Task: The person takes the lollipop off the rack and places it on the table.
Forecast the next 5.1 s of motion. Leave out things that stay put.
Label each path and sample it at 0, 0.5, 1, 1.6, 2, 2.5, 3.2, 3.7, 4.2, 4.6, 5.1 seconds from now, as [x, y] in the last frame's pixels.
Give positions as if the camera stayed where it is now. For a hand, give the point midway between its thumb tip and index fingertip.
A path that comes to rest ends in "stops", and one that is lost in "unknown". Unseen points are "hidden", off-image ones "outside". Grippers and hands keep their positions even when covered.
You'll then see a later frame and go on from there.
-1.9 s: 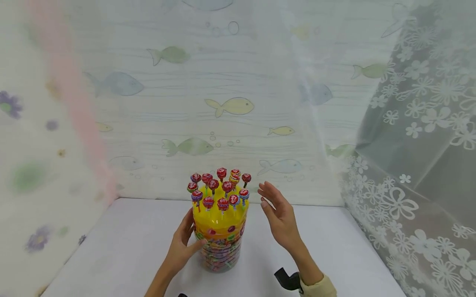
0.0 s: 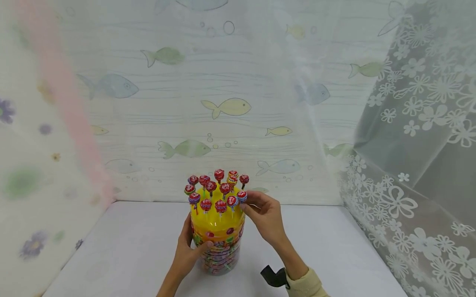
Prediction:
blue lollipop with green stick: [242, 198] [244, 197] [251, 197] [268, 204] [273, 208] [276, 212] [274, 223] stops
right hand: [239, 199] [240, 198] [248, 198] [263, 207] [270, 211] [274, 215] [273, 226] [271, 227] [272, 230] [279, 231] [274, 227]

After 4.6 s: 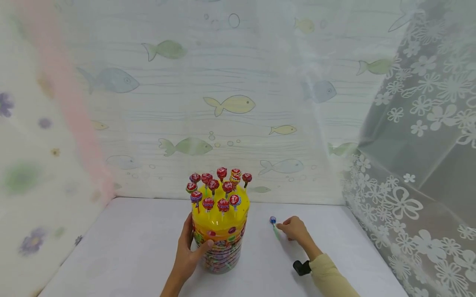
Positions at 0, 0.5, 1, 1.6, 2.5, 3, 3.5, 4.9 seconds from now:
blue lollipop with yellow stick: [235, 201] [235, 201] [235, 201] [235, 201] [235, 201] [235, 201] [236, 203] [250, 204]
right hand: [278, 227] [274, 223] [266, 205] [256, 201] [243, 202] [239, 204] [233, 206] [247, 205]

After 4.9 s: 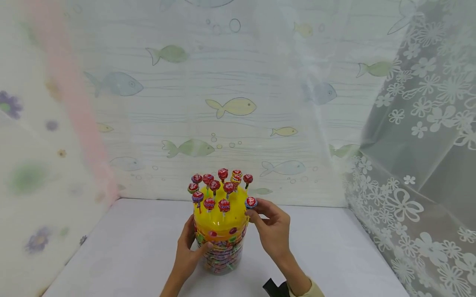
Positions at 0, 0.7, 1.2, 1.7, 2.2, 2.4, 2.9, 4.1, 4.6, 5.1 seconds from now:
blue lollipop with yellow stick: [251, 205] [270, 216] [278, 217] [280, 217] [280, 220] stops
right hand: [247, 205] [266, 218] [276, 219] [278, 219] [279, 222] [280, 223] [278, 214] [246, 190] [244, 185] [245, 183]

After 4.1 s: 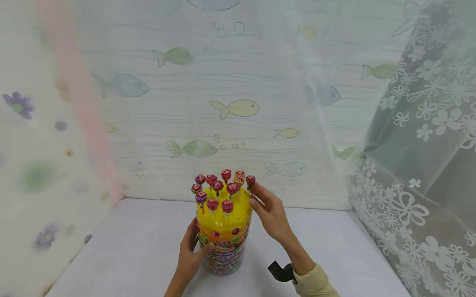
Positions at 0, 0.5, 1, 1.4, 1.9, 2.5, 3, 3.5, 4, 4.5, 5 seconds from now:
dark red lollipop: [251, 181] [251, 182] [251, 181] [252, 179] [254, 177] [264, 188] [270, 202] [286, 213] [291, 219] [292, 225] [290, 224]
right hand: [249, 191] [247, 186] [248, 184] [247, 183] [249, 181] [258, 191] [265, 206] [281, 216] [289, 222] [291, 228] [290, 228]

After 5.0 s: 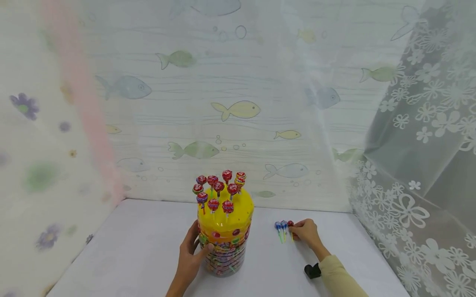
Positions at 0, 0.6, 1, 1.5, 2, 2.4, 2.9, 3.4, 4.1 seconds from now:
right hand: [290, 229] [290, 229] [281, 227] [259, 217] [243, 208] [232, 207] [228, 203] [225, 208] [225, 207]

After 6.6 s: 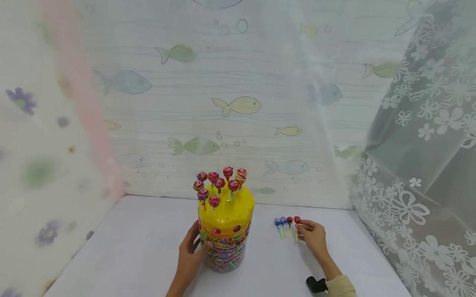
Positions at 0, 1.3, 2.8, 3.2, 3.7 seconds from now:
right hand: [295, 224] [296, 225] [259, 177] [240, 172] [240, 174]

